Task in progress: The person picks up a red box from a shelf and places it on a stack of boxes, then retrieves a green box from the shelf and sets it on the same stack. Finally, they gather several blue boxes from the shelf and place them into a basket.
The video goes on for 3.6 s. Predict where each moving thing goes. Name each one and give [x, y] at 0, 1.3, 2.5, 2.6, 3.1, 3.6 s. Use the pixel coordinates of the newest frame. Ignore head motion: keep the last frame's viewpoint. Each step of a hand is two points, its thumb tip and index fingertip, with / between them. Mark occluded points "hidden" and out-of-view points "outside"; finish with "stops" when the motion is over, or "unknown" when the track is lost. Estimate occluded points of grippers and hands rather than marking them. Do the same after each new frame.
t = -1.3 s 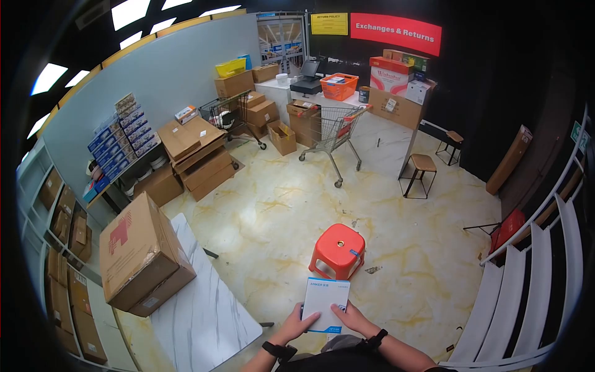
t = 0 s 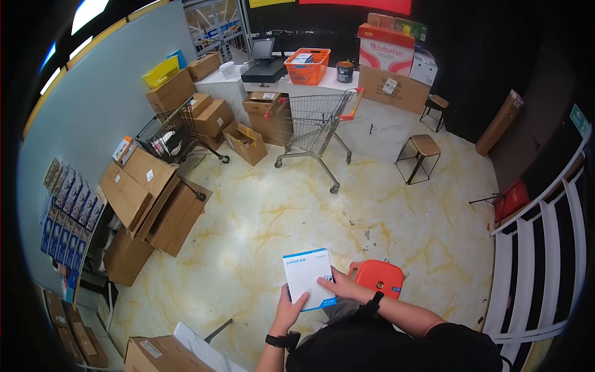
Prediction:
white and blue Anker box: [310, 279] [322, 118] [298, 53] [297, 54] stops
left hand: [306, 293]/[293, 283] [316, 116]/[314, 117] [291, 51]/[291, 53] [292, 53]/[290, 54] [288, 62]/[286, 60] [309, 100]/[310, 102]
right hand: [318, 279]/[320, 270] [328, 114]/[331, 118] [301, 52]/[306, 55] [301, 53]/[305, 55] [299, 55]/[303, 54] [347, 87]/[348, 89]

